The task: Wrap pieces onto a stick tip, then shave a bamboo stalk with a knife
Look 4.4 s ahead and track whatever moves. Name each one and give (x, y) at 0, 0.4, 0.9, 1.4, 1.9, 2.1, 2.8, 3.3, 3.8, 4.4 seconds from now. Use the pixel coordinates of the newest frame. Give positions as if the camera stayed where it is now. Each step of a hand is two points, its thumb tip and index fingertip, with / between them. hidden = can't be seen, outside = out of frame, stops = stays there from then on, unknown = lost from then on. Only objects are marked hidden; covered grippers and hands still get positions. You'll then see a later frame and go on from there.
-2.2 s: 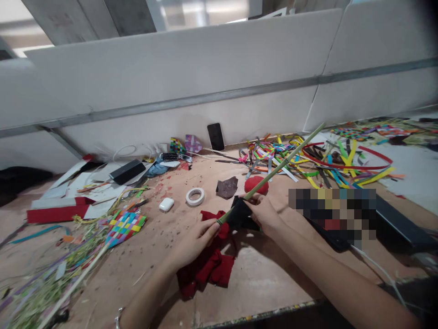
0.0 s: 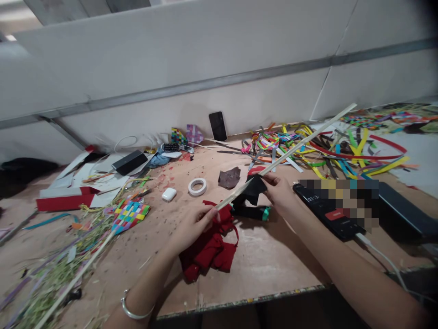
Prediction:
long bamboo strip: (284, 157) (276, 160) (241, 136) (248, 160) (210, 246) (176, 246) (199, 252) (204, 245) (210, 238) (210, 239)
black sandpaper piece: (250, 191) (251, 192) (281, 175) stops
brown and green sandpaper piece: (229, 177) (229, 177) (229, 177) (229, 177) (229, 177) (228, 180) (230, 168) (230, 174) (249, 160) (246, 162)
left hand: (218, 209)/(216, 224) (221, 211)/(221, 224) (201, 195)/(205, 203) (169, 194)/(181, 179) (190, 194)/(197, 204) (179, 189)/(186, 203) (218, 211)/(217, 226) (221, 214)/(219, 228) (226, 220)/(224, 233) (227, 218)/(224, 234)
right hand: (256, 178)/(252, 174) (256, 178)/(249, 173) (277, 154)/(277, 130) (258, 170)/(269, 176) (191, 225)/(203, 234) (225, 175)/(230, 174) (251, 156)/(237, 162) (233, 180)/(232, 178) (250, 162)/(250, 163) (248, 163)/(249, 163)

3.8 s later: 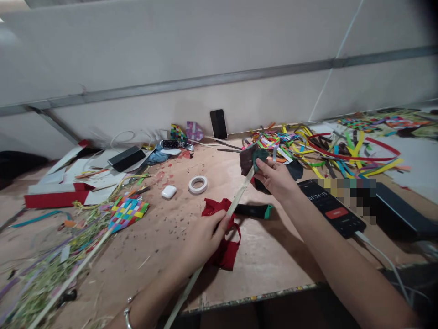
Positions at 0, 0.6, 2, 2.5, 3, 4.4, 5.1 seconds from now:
long bamboo strip: (214, 237) (214, 238) (215, 240) (213, 241) (214, 241) (216, 231) (224, 245)
brown and green sandpaper piece: (252, 159) (249, 161) (242, 165) (235, 172) (233, 174) (243, 162) (272, 151)
left hand: (230, 218)/(227, 231) (231, 216)/(227, 232) (230, 216)/(227, 231) (228, 214)/(225, 229) (229, 214)/(226, 229) (229, 215)/(225, 230) (241, 230)/(234, 247)
right hand: (255, 160)/(254, 162) (253, 161)/(253, 162) (245, 167)/(245, 169) (239, 172)/(239, 174) (236, 173)/(236, 177) (245, 166)/(243, 167) (269, 151)/(271, 158)

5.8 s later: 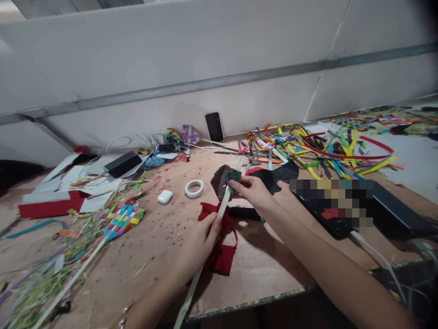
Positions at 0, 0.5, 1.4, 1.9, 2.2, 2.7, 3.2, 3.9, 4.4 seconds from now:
long bamboo strip: (210, 239) (218, 245) (210, 238) (210, 238) (214, 237) (218, 239) (210, 237) (216, 239) (211, 239)
black sandpaper piece: (275, 176) (275, 176) (241, 178) (227, 184) (229, 189) (258, 170) (235, 182) (248, 171) (248, 172)
brown and green sandpaper piece: (225, 182) (274, 154) (183, 169) stops
left hand: (223, 218)/(220, 233) (231, 232)/(228, 247) (220, 216)/(218, 232) (218, 217)/(217, 229) (223, 220)/(220, 235) (227, 225)/(226, 240) (220, 216)/(217, 233) (227, 223)/(226, 236) (223, 218)/(219, 234)
right hand: (227, 183)/(226, 186) (273, 151)/(272, 155) (249, 170)/(251, 168) (240, 179)/(241, 171) (232, 184)/(238, 175) (265, 157)/(273, 155) (236, 180)/(242, 168) (251, 164)/(256, 159) (237, 176)/(237, 174)

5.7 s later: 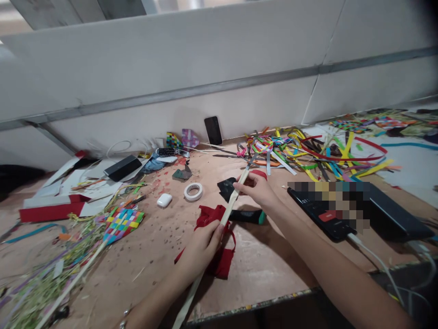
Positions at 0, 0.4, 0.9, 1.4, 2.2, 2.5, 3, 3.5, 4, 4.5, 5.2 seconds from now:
long bamboo strip: (214, 242) (216, 243) (211, 243) (211, 243) (208, 242) (208, 242) (204, 242) (198, 237) (196, 235) (215, 237) (218, 236)
brown and green sandpaper piece: (182, 174) (182, 174) (182, 174) (182, 174) (182, 174) (182, 174) (182, 174) (172, 175) (221, 176) (253, 263) (257, 183)
left hand: (225, 226)/(222, 242) (227, 228)/(224, 243) (223, 224)/(221, 240) (223, 223)/(221, 240) (217, 217)/(217, 235) (216, 216)/(216, 234) (215, 216)/(214, 232) (202, 212)/(207, 229) (199, 210)/(204, 226) (224, 193)/(225, 207) (236, 210)/(232, 226)
right hand: (233, 185)/(236, 182) (246, 170)/(245, 174) (240, 177)/(238, 177) (236, 179)/(235, 187) (229, 208)/(232, 200) (236, 219)/(235, 208) (234, 194)/(232, 194) (174, 179)/(181, 176) (232, 167)/(230, 168) (246, 203)/(244, 198) (258, 173)/(258, 172)

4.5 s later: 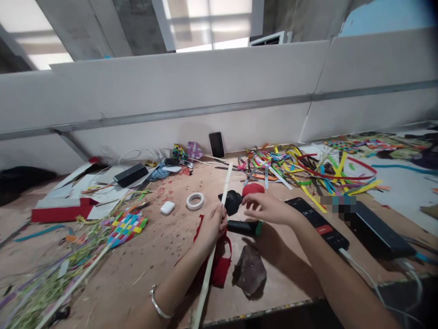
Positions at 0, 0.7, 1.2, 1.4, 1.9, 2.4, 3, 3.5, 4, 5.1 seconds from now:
long bamboo strip: (214, 243) (218, 242) (221, 242) (222, 241) (224, 247) (228, 245) stops
brown and green sandpaper piece: (249, 271) (255, 194) (260, 194) (262, 194) (256, 195) (255, 195) (252, 195) (248, 194) stops
left hand: (225, 202)/(225, 216) (235, 219)/(231, 234) (237, 222)/(232, 236) (237, 222)/(232, 238) (240, 227)/(236, 242) stops
right hand: (244, 213)/(242, 208) (256, 185)/(257, 185) (266, 182)/(255, 184) (270, 181)/(255, 185) (262, 192)/(255, 187) (261, 191)/(256, 187) (258, 193)/(255, 190) (257, 191)/(252, 188) (253, 192)/(250, 190) (256, 188)/(252, 189)

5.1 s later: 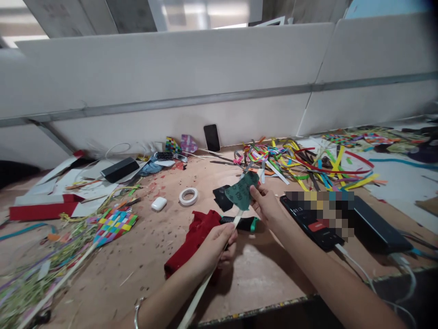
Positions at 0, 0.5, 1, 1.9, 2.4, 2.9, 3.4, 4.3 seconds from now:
black sandpaper piece: (222, 197) (222, 197) (222, 197) (242, 193) (267, 189) (248, 200) (258, 192) (255, 204)
brown and green sandpaper piece: (242, 190) (273, 170) (280, 186) stops
left hand: (236, 223)/(232, 242) (239, 229)/(233, 249) (237, 228)/(234, 247) (235, 226)/(232, 244) (240, 230)/(234, 251) (236, 227)/(231, 245) stops
right hand: (251, 184)/(248, 184) (274, 172)/(276, 168) (230, 210)/(227, 206) (250, 191)/(250, 182) (271, 176)/(270, 172) (248, 194)/(248, 188) (258, 187)/(255, 184) (257, 187)/(253, 191)

